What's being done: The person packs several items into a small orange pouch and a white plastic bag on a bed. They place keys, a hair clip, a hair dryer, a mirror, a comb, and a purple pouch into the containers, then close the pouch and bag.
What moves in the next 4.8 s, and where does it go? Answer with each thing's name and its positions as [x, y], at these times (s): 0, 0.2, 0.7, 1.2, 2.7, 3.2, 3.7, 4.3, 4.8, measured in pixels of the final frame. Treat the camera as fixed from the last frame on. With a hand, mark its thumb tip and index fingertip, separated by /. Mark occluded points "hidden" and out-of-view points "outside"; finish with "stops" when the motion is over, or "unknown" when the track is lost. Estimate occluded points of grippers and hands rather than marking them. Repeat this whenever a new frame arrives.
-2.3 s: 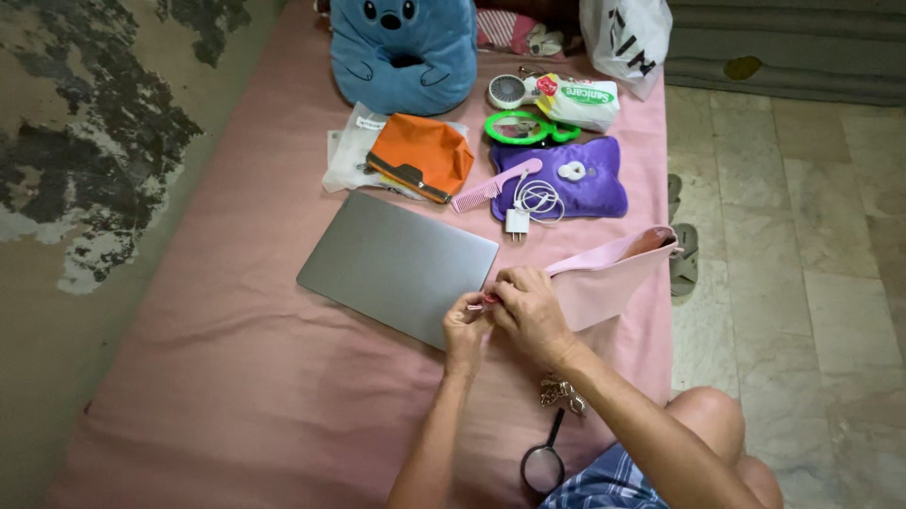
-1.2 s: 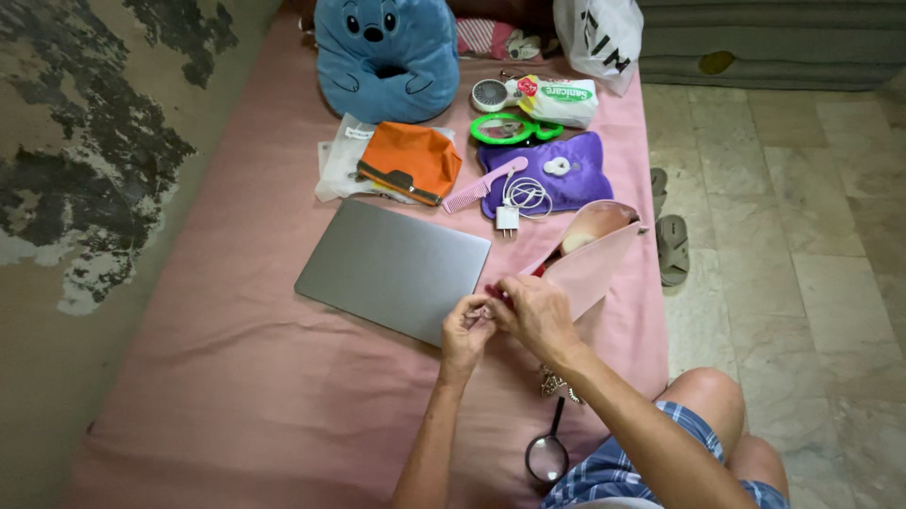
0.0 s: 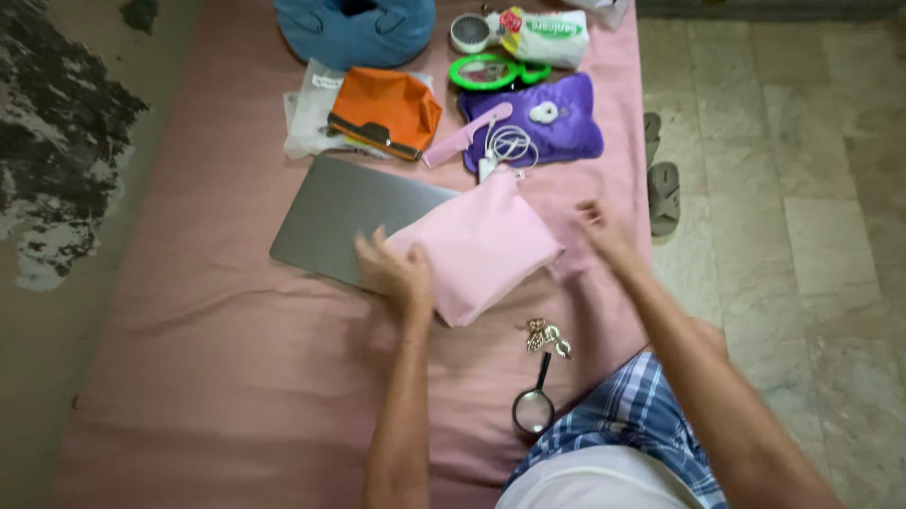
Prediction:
pink zip pouch: [478, 247] [476, 237] [472, 266] [413, 311] [381, 350] stops
black magnifying glass: [534, 407] [534, 407] [534, 407] [534, 407] [517, 289] [502, 277] stops
left hand: [414, 249]/[384, 235] [497, 253]/[468, 218] [429, 294]/[389, 302] [343, 320]/[336, 334] [488, 295]/[495, 254] [525, 292]/[509, 256] [523, 281]/[510, 246] [505, 279]/[474, 252] [620, 334]/[606, 349]
right hand: [576, 213]/[582, 205] [533, 247]/[550, 223] [534, 280]/[540, 262] [455, 365]/[463, 334] [562, 273]/[574, 240] [538, 304]/[533, 288] [531, 275]/[528, 243] [566, 313]/[541, 292] [602, 319]/[594, 311]

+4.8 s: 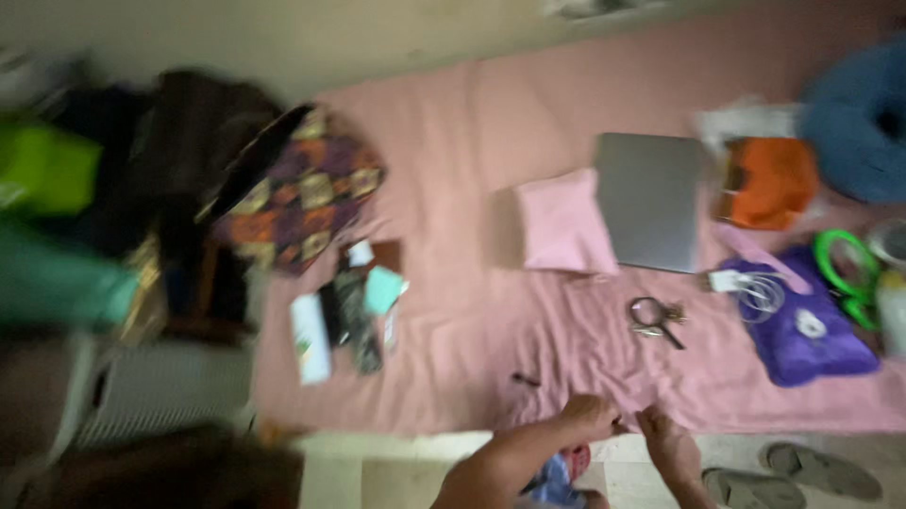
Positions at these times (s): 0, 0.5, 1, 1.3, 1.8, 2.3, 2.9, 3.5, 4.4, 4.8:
left hand: [626, 435]/[608, 424] [561, 433]/[571, 399] [525, 429]/[517, 418] [479, 445]/[475, 411] [483, 490]/[471, 451] outside outside outside outside outside
right hand: [638, 415]/[644, 408] [575, 416]/[563, 385] [522, 414]/[505, 395] [466, 423]/[450, 407] [494, 460]/[481, 449] [514, 490]/[503, 478] outside outside outside outside/[724, 505]

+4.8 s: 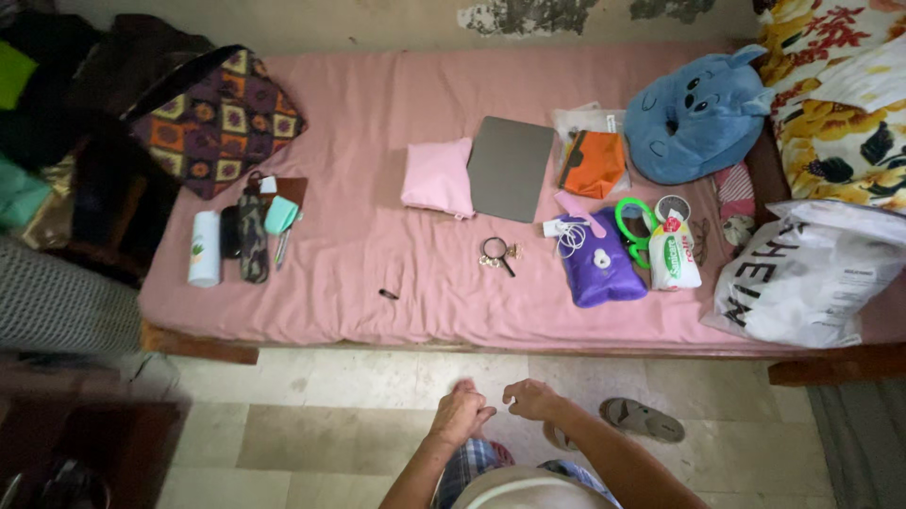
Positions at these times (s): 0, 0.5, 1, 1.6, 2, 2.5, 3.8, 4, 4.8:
orange zip pouch: [593, 163] [593, 163] [593, 163] [593, 163] [573, 177] [542, 183] [505, 262] [506, 280] [461, 278]
left hand: [492, 414]/[478, 415] [491, 336]/[484, 333] [496, 307]/[501, 293] [537, 315]/[538, 307] [555, 302]/[553, 296] [512, 241]/[511, 251] [482, 226]/[478, 232] [465, 239]/[474, 247] [436, 269]/[435, 273]
right hand: [512, 411]/[507, 402] [502, 325]/[498, 320] [540, 258]/[532, 251] [568, 215]/[567, 209] [564, 232]/[565, 221] [532, 247]/[528, 230] [495, 247]/[485, 234] [495, 252]/[487, 238] [495, 271]/[492, 256]

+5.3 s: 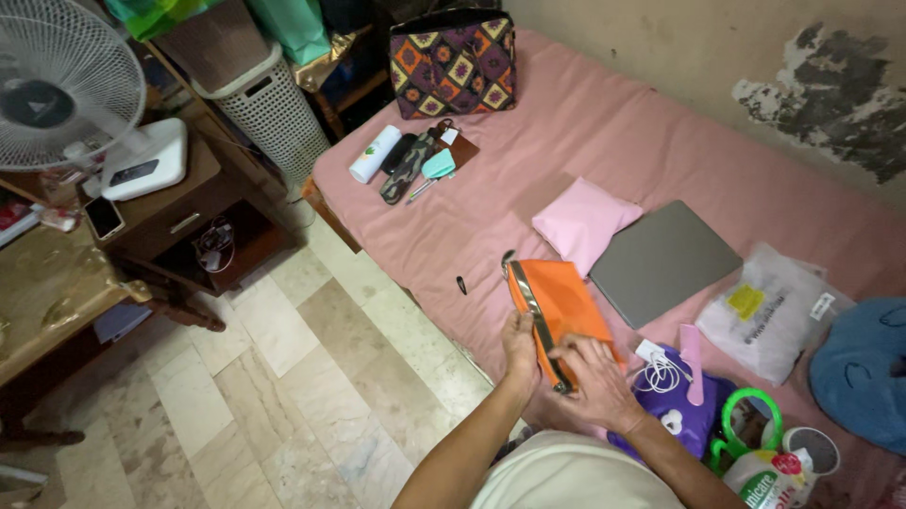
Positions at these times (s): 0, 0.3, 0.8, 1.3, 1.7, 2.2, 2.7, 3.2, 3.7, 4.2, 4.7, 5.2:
orange zip pouch: [562, 314] [553, 312] [563, 374] [544, 383] [540, 378] [555, 372] [539, 369] [533, 383] [549, 352] [562, 360] [567, 372] [546, 371]
left hand: [529, 312]/[535, 312] [560, 315]/[558, 319] [567, 338]/[563, 327] [562, 355]/[548, 355] [557, 352]/[542, 350] [544, 335]/[543, 331] [551, 354]/[544, 366] [527, 370]/[521, 376] [509, 364]/[498, 361] [535, 333]/[542, 327] [551, 325]/[556, 310] [516, 294]/[539, 299]
right hand: [553, 393]/[557, 356] [567, 353]/[573, 315] [582, 337]/[576, 333] [562, 326]/[564, 320] [570, 354]/[568, 343] [580, 368]/[586, 349] [544, 369]/[544, 368] [553, 376]/[547, 358] [590, 331]/[589, 317] [575, 346]/[573, 346] [538, 352]/[532, 339] [571, 365]/[568, 372]

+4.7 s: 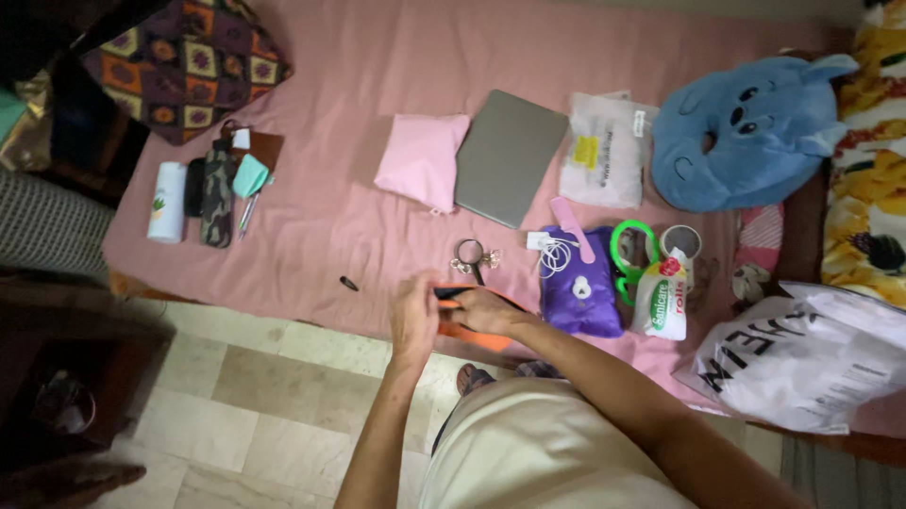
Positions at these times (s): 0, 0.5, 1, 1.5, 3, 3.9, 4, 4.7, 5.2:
orange zip pouch: [474, 317] [459, 326] [476, 296] [499, 279] [470, 367] [386, 357] [386, 350] [409, 326] [368, 324]
gold claw hair clip: [491, 259] [491, 259] [491, 259] [491, 259] [491, 259] [508, 280] [507, 281] [418, 321] hidden
left hand: [433, 288]/[431, 271] [390, 277]/[416, 265] [417, 270]/[429, 261] [439, 286]/[447, 272] [429, 365]/[445, 352] [362, 391]/[361, 368] [364, 382]/[363, 365] [396, 357]/[393, 321] [341, 357]/[350, 325]
right hand: [441, 317]/[430, 307] [475, 307]/[476, 315] [508, 239]/[500, 272] [492, 247]/[475, 269] [481, 389]/[477, 387] [486, 301]/[502, 269] [485, 300]/[499, 275] [425, 330]/[421, 328] [392, 338]/[378, 322]

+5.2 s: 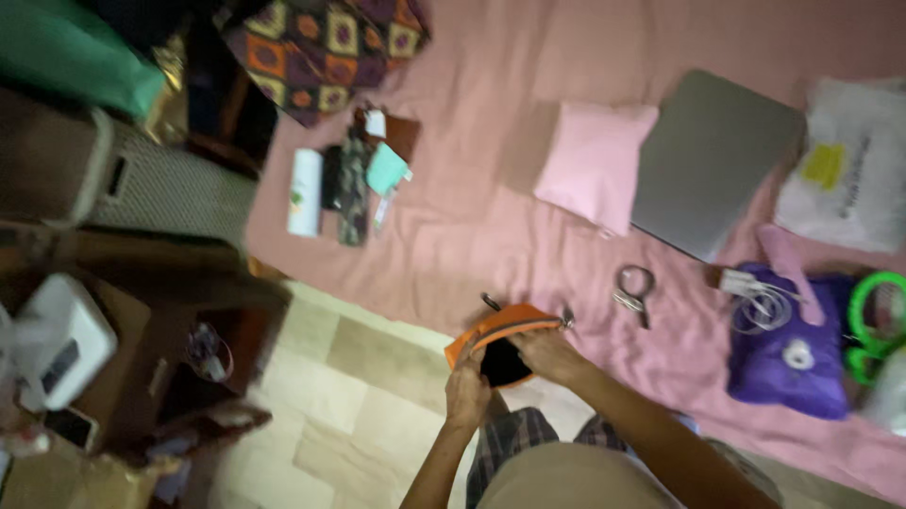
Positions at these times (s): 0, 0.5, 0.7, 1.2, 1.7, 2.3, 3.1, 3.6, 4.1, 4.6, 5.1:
orange zip pouch: [503, 342] [405, 302] [405, 310] [456, 289] [493, 285] [515, 283] [519, 283] [527, 272] [557, 301] [497, 264] [505, 261]
black magnifying glass: [636, 284] [636, 284] [636, 284] [636, 284] [636, 284] [636, 284] [636, 284] [636, 284] [636, 284] [588, 275] [613, 276]
silver looped hair clip: [628, 301] [628, 301] [628, 301] [628, 301] [628, 301] [597, 303] [601, 315] [619, 303] hidden hidden hidden
black snap hair clip: [490, 301] [490, 301] [471, 295] hidden hidden hidden hidden hidden hidden hidden hidden
left hand: [474, 376]/[483, 341] [390, 342]/[383, 308] [384, 346]/[382, 311] [428, 320]/[434, 285] [462, 308]/[475, 277] [484, 306]/[496, 269] [490, 307]/[505, 267] [498, 301]/[520, 258] [497, 310]/[535, 283] [461, 289]/[478, 254] [473, 288]/[491, 252]
right hand: [522, 352]/[508, 331] [489, 306]/[500, 292] [507, 311]/[502, 292] [473, 321]/[472, 314] [534, 292]/[531, 284] [595, 307]/[598, 291] [606, 312]/[604, 305] [609, 300]/[607, 296] [500, 306]/[498, 300] [596, 293]/[599, 283] [596, 298]/[601, 287]

